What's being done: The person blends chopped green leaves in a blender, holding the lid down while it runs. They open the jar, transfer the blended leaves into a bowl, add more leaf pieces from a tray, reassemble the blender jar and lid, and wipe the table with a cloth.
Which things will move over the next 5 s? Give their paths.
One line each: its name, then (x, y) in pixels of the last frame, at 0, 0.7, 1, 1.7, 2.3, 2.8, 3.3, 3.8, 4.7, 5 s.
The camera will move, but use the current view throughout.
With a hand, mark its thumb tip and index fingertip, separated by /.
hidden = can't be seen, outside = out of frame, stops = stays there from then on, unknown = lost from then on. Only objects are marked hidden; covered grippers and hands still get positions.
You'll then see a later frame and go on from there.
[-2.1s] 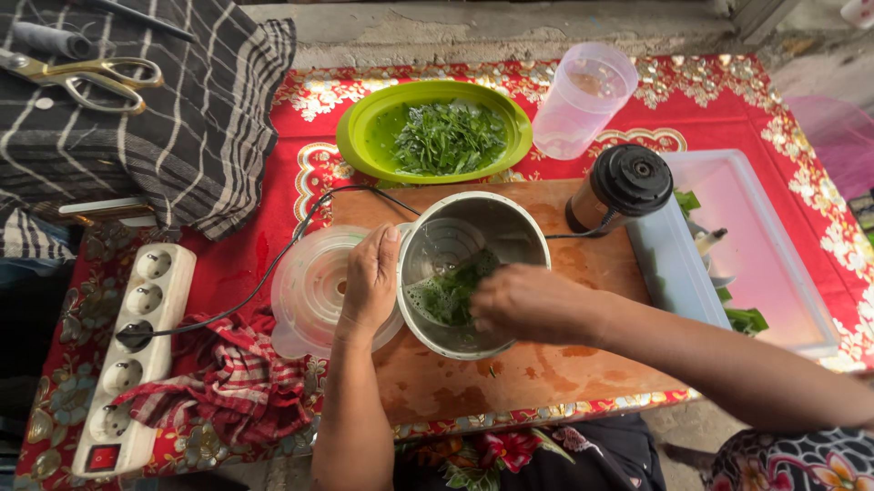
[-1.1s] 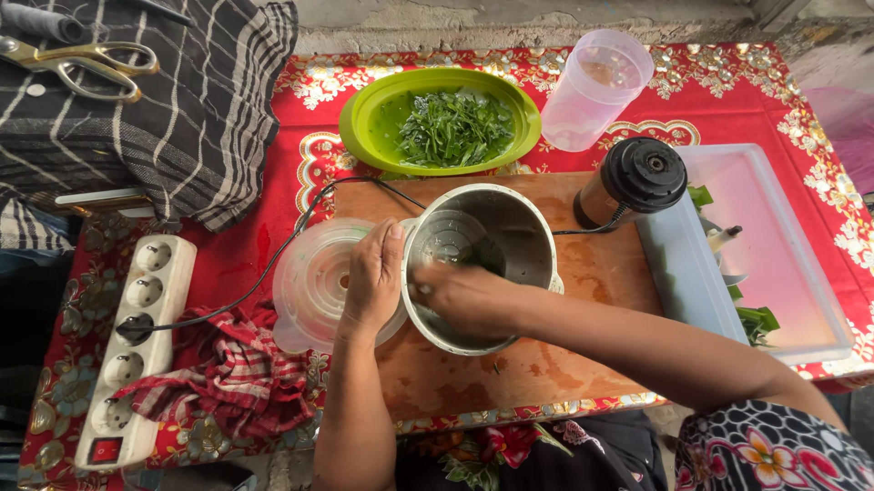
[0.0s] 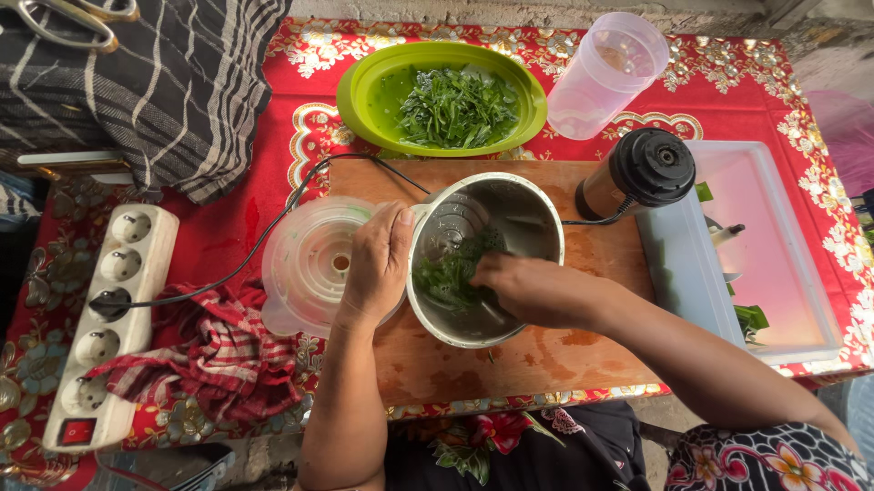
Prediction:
stainless steel blender jar: (485, 259) (491, 265) (491, 263) (489, 255) (439, 223) (415, 215) (382, 205) (385, 208) (457, 237) (460, 235)
clump of blended green leaves: (457, 273) (455, 281) (458, 287) (463, 265) (459, 211) (464, 86) (445, 97) (447, 106) hidden hidden
remaining blended green leaves: hidden hidden hidden hidden (424, 257) (405, 243) (378, 232) (389, 234) (434, 264) (435, 249)
left hand: (406, 210)/(401, 231) (410, 214)/(407, 235) (413, 215)/(412, 232) (408, 212)/(408, 236) (335, 204)/(350, 227) (302, 206)/(323, 225) (262, 206)/(291, 227) (268, 208)/(293, 232) (363, 207)/(372, 228) (365, 204)/(374, 228)
right hand: (499, 296)/(467, 285) (465, 304)/(433, 283) (484, 287)/(456, 280) (476, 282)/(462, 278) (456, 224)/(445, 213) (471, 89)/(456, 72) (449, 110)/(431, 110) (467, 58)/(456, 40) (484, 245)/(467, 249) (469, 256)/(449, 256)

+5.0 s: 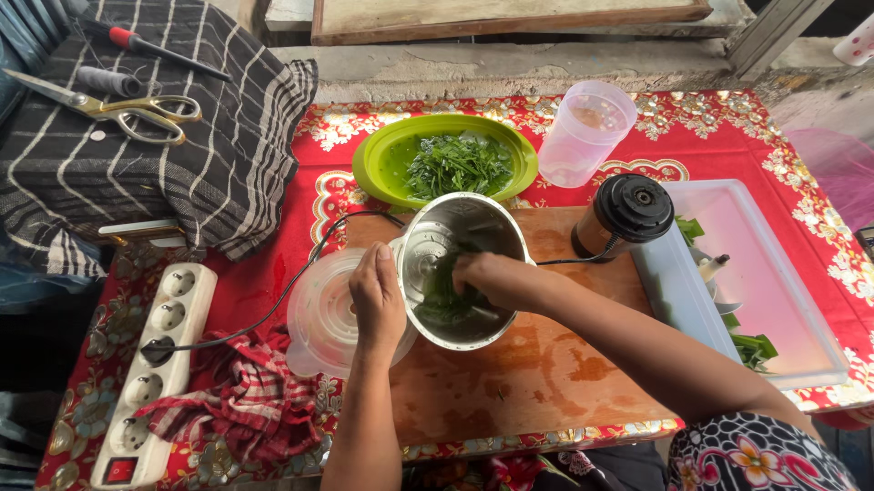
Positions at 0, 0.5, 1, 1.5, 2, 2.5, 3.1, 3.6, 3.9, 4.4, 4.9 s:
stainless steel blender jar: (464, 270) (465, 269) (462, 271) (453, 271) (471, 123) (463, 91) (449, 76) (474, 103) (469, 194) (514, 322) (512, 311)
remaining blended green leaves: (445, 289) (449, 290) (449, 296) (442, 291) (464, 147) (462, 123) (452, 162) hidden hidden hidden hidden
left hand: (382, 248)/(390, 268) (384, 246)/(390, 267) (382, 248)/(390, 268) (364, 243)/(375, 267) (372, 242)/(364, 245) (376, 239)/(367, 244) (377, 240)/(367, 246) (373, 241)/(361, 248) (351, 241)/(353, 239) (450, 278)/(446, 273) (455, 284)/(453, 264)
right hand: (476, 292)/(458, 293) (441, 312)/(420, 303) (464, 277)/(459, 269) (487, 241)/(474, 236) (518, 138)/(514, 106) (499, 108)/(515, 49) (493, 114)/(498, 45) (503, 146)/(511, 134) (522, 192)/(512, 199) (530, 270)/(533, 268) (536, 333)/(544, 330)

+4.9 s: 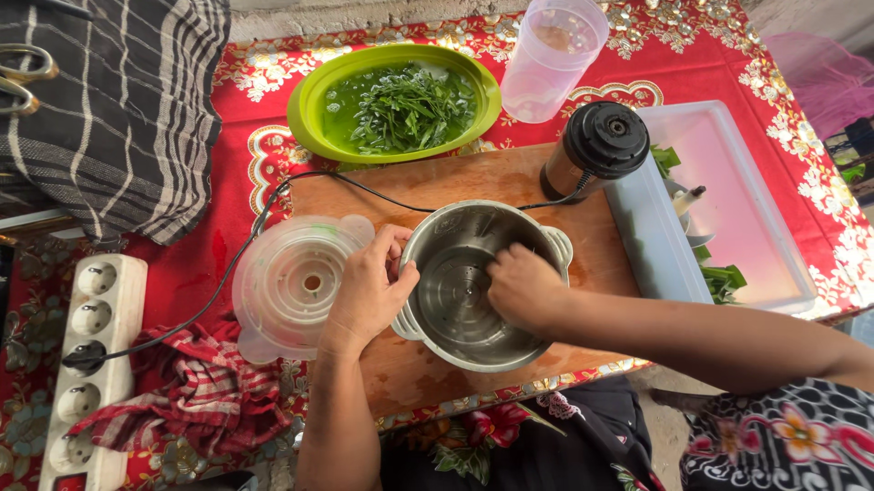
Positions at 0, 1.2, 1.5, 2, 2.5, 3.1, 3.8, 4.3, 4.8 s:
red checkered cloth: (198, 393) (198, 393) (198, 393) (198, 393) (198, 393) (182, 398) (488, 293) (411, 213) (628, 318)
left hand: (415, 262)/(410, 240) (406, 258)/(400, 234) (402, 256)/(396, 232) (400, 259)/(396, 238) (399, 242)/(381, 218) (221, 400)/(176, 382) (527, 339)/(483, 325) (442, 238)/(432, 193) (557, 349)/(558, 329)
right hand: (509, 302)/(517, 298) (565, 338)/(541, 336) (536, 296)/(521, 302) (420, 103)/(408, 86) (418, 142)/(403, 119) (462, 235)/(438, 206) (495, 45)/outside (549, 208)/(517, 148) (618, 249)/(624, 240)

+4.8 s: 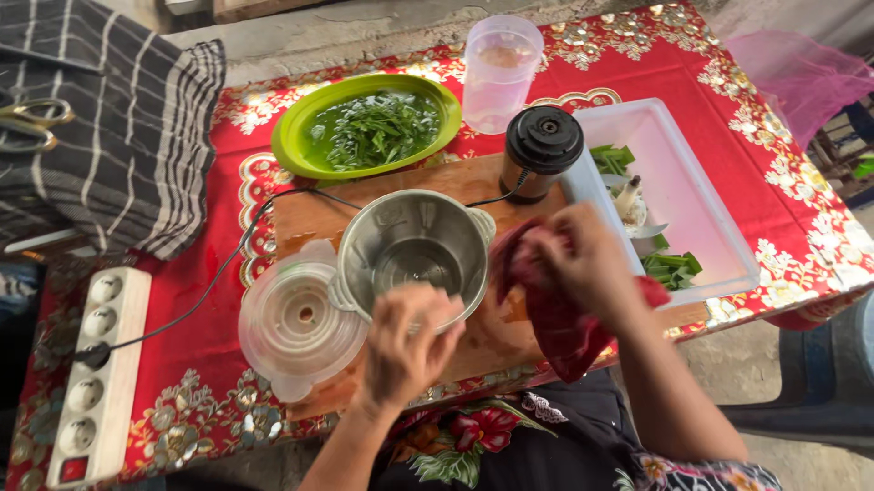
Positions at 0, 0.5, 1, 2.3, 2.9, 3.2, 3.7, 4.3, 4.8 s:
red checkered cloth: (563, 300) (542, 292) (565, 282) (543, 307) (537, 303) stops
blender blade assembly: (628, 207) (628, 207) (627, 201) (541, 228) stops
handful of cut leaf pieces: (612, 160) (612, 160) (612, 160) (612, 160) (598, 209) (618, 233) (665, 180) (402, 239) (394, 257)
left hand: (466, 323)/(461, 303) (572, 344)/(579, 323) (597, 308)/(601, 251) (562, 326)/(570, 298) (648, 310)/(670, 277) (624, 295)/(662, 279) (634, 304)/(667, 281) (339, 224)/(335, 210) (304, 236)/(300, 224)
right hand: (540, 234)/(548, 226) (509, 299)/(516, 264) (629, 199)/(634, 178) (563, 227)/(555, 208) (597, 242)/(584, 211) (622, 295)/(590, 247) (664, 199)/(648, 171) (416, 253)/(385, 235) (424, 235)/(411, 230)

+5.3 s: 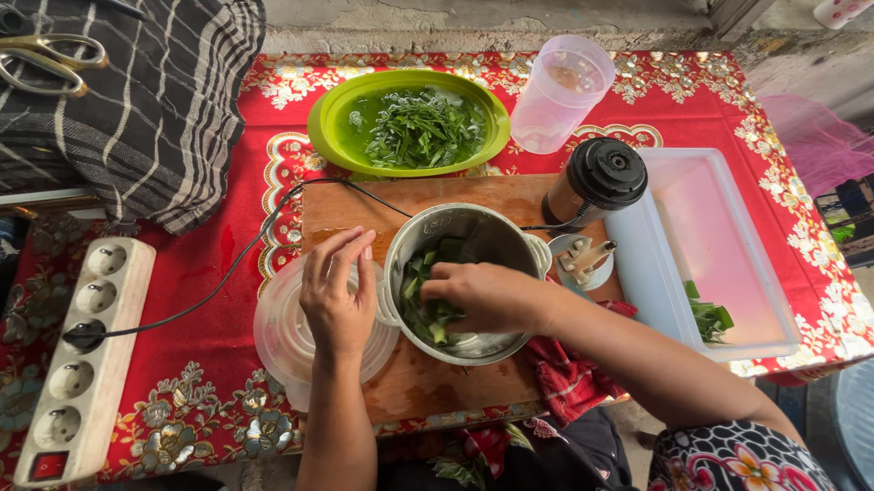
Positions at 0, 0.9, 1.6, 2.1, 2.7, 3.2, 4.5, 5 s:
blender blade assembly: (580, 261) (580, 261) (580, 261) (580, 261) (580, 261) (580, 261) (580, 261) (633, 266)
handful of cut leaf pieces: (430, 297) (445, 295) (458, 300) stops
small bunch of cut leaf pieces: hidden hidden hidden (677, 283) (728, 239) (444, 274) hidden hidden
left hand: (366, 248)/(367, 233) (367, 249)/(368, 233) (361, 251)/(365, 237) (448, 267)/(451, 249) (607, 319)/(626, 301) (387, 288)/(384, 267) (387, 302)/(388, 286) (413, 307)/(415, 288)
right hand: (453, 334)/(429, 305) (491, 280)/(466, 270) (593, 264)/(568, 248) (672, 297)/(658, 270) (725, 253)/(708, 226) (433, 289)/(423, 275) (635, 274)/(651, 241) (658, 264)/(669, 251)

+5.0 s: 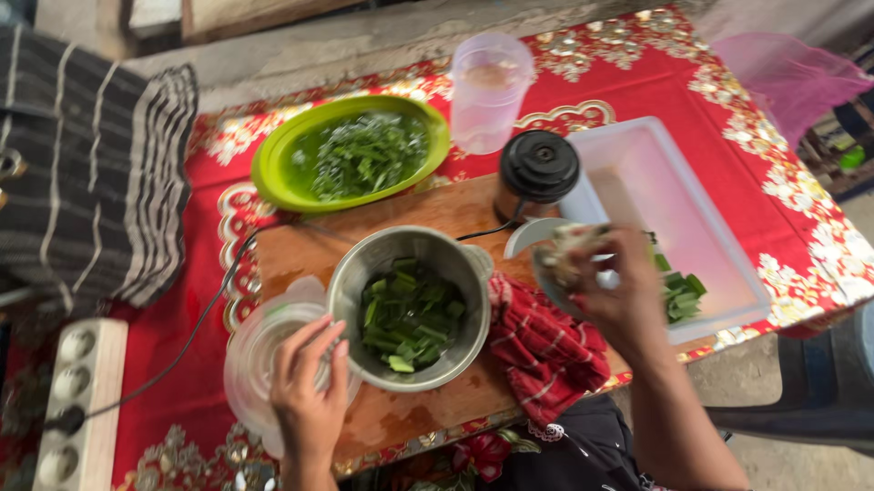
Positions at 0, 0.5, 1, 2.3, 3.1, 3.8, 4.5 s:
blender blade assembly: (563, 259) (410, 297) stops
translucent plastic pitcher: (489, 91) (489, 91) (489, 91) (489, 91) (438, 112) (397, 196) (324, 181)
left hand: (343, 343)/(338, 325) (338, 338)/(337, 327) (340, 335)/(339, 324) (323, 293)/(326, 277) (320, 290)/(324, 271) (315, 297)/(319, 276) (315, 298)/(315, 275)
right hand: (578, 256)/(587, 241) (403, 285)/(409, 271) (395, 290)/(402, 275) (523, 91)/(540, 69) (495, 95)/(500, 74) (457, 210)/(459, 174) (394, 203)/(387, 165)

